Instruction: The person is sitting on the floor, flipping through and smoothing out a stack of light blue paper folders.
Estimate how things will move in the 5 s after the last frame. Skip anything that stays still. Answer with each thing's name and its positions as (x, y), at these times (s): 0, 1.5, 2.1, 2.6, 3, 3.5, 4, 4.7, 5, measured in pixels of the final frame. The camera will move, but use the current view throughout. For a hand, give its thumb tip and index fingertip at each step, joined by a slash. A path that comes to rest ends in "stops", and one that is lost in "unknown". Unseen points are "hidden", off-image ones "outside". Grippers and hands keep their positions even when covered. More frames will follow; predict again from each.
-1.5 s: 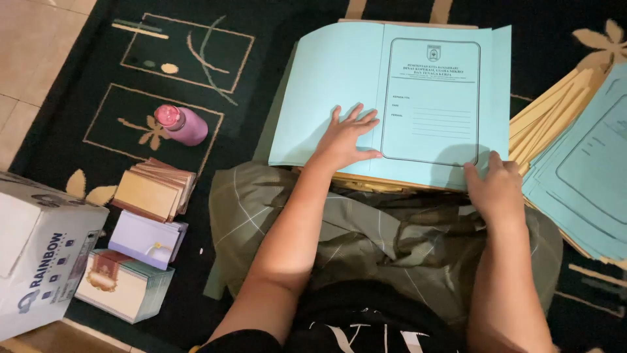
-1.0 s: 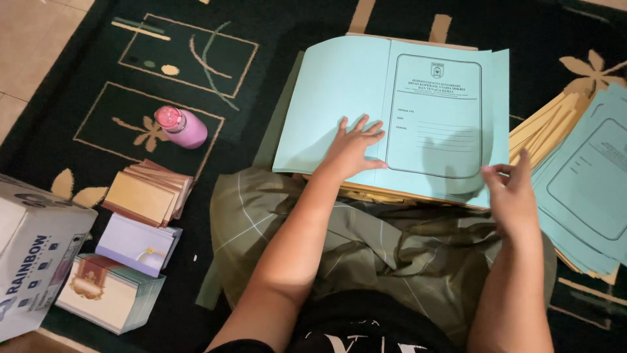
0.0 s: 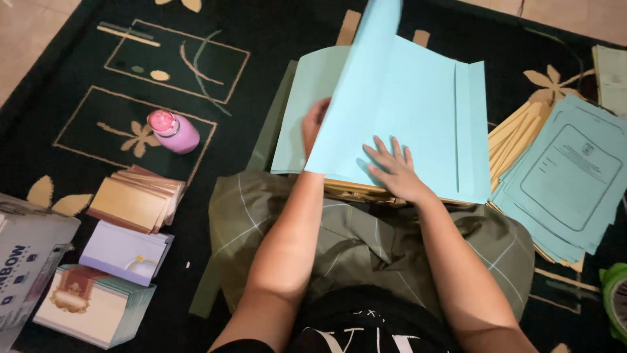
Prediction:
light blue paper folder: (392, 113) (381, 121) stops
left hand: (335, 114)/(336, 99) (372, 138)/(372, 119) (373, 133)/(371, 112) (368, 132)/(365, 110) (368, 133)/(365, 112) (367, 154)/(369, 133) (364, 112)/(362, 95) (371, 135)/(368, 113) (371, 91)/(363, 72)
right hand: (368, 163)/(366, 146) (442, 127)/(457, 115) (446, 134)/(465, 125) (435, 78)/(446, 69) (444, 107)/(458, 96) (428, 152)/(448, 138) (432, 149)/(447, 136) (435, 155)/(450, 141) (430, 154)/(444, 140)

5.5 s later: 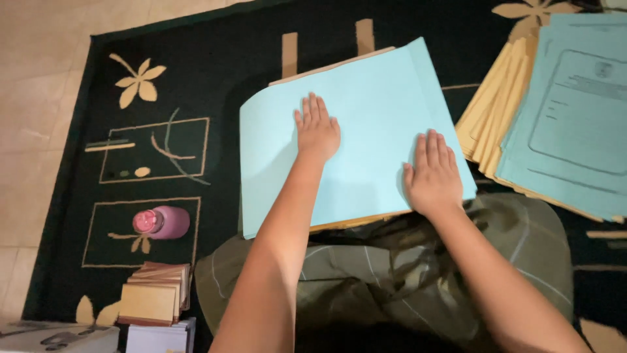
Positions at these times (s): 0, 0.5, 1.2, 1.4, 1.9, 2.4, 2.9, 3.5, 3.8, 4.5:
light blue paper folder: (580, 110) (580, 110) (581, 117) (584, 118) (587, 116) (538, 90) (368, 134) (363, 152) stops
left hand: (333, 118)/(318, 99) (382, 199)/(372, 182) (500, 169)/(494, 152) (508, 163)/(498, 146) (535, 153)/(526, 148) (451, 152)/(465, 143) (274, 214)/(274, 202) (319, 219)/(313, 190) (319, 224)/(316, 192) (320, 224)/(312, 189)
right hand: (407, 165)/(424, 138) (467, 164)/(452, 159) (560, 182)/(569, 180) (551, 180)/(567, 181) (561, 177)/(584, 178) (581, 164)/(589, 145) (433, 204)/(436, 184) (432, 206)/(441, 182) (437, 201)/(446, 178) (434, 206)/(442, 181)

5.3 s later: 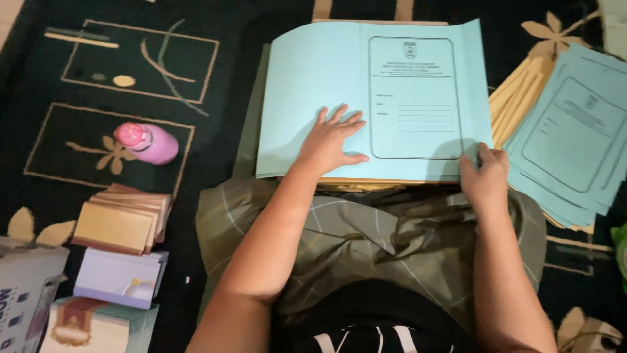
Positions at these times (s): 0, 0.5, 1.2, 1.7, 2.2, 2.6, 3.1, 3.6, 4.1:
light blue paper folder: (421, 100) (422, 94) (418, 76) (366, 105) (371, 101) (376, 105) (361, 106) stops
left hand: (367, 161)/(365, 123) (367, 160)/(364, 123) (354, 149)/(360, 117) (219, 96)/(216, 64) (361, 130)/(365, 109) stops
right hand: (463, 160)/(482, 146) (505, 129)/(482, 120) (378, 153)/(377, 148) (363, 164)/(359, 138) (364, 160)/(367, 131) (418, 146)/(443, 129) (448, 123)/(469, 116) (428, 93)/(450, 80) (431, 85)/(448, 67)

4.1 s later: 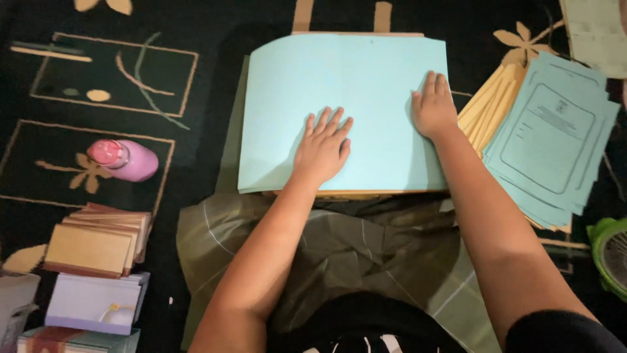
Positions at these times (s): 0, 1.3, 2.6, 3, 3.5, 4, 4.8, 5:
light blue paper folder: (547, 139) (547, 139) (547, 139) (547, 139) (547, 139) (547, 139) (534, 131) (543, 131)
left hand: (347, 142)/(348, 119) (348, 159)/(349, 132) (350, 152)/(345, 126) (341, 71)/(332, 49) (350, 103)/(339, 80) (351, 152)/(343, 139) (454, 160)/(453, 148) (473, 155)/(465, 141)
right hand: (417, 93)/(433, 74) (405, 136)/(429, 117) (404, 134)/(425, 115) (408, 131)/(427, 111) (410, 132)/(426, 114) (418, 157)/(437, 139) (491, 184)/(509, 185) (493, 182)/(511, 183)

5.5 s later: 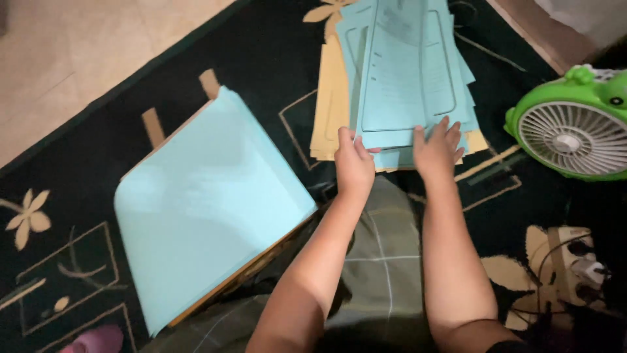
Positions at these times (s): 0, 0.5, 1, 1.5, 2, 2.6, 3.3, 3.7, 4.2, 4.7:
light blue paper folder: (397, 69) (180, 129) (235, 190) (235, 183) (230, 184) (221, 190) (209, 180) (189, 223) (180, 233) (184, 229)
left hand: (358, 139)/(361, 138) (172, 265)/(161, 249) (199, 267)/(191, 249) (216, 263)/(205, 237) (221, 264)/(205, 235) (223, 264)/(206, 235) (219, 262)/(213, 234) (153, 264)/(168, 243) (67, 305)/(41, 297) (209, 244)/(203, 223)
right hand: (419, 128)/(446, 121) (297, 181)/(295, 170) (315, 211)/(319, 194) (314, 201)/(318, 186) (308, 204)/(312, 187) (293, 213)/(295, 197) (226, 238)/(251, 214) (196, 279)/(214, 245) (206, 276)/(212, 249) (224, 252)/(231, 219)

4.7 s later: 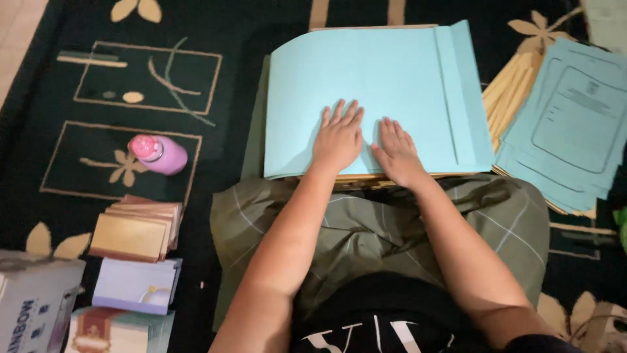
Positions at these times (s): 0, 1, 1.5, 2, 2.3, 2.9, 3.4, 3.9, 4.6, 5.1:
left hand: (357, 131)/(361, 110) (365, 135)/(362, 112) (362, 135)/(366, 113) (362, 132)/(366, 111) (358, 137)/(359, 114) (359, 129)/(351, 103) (356, 130)/(348, 104) (359, 134)/(354, 109) (354, 150)/(352, 131) (354, 76)/(344, 58)
right hand: (374, 144)/(383, 124) (436, 126)/(456, 107) (430, 105)/(443, 86) (427, 92)/(441, 74) (420, 71)/(432, 52) (429, 68)/(442, 49) (425, 63)/(435, 45) (442, 143)/(458, 124) (422, 117)/(435, 98) (422, 119)/(436, 100)

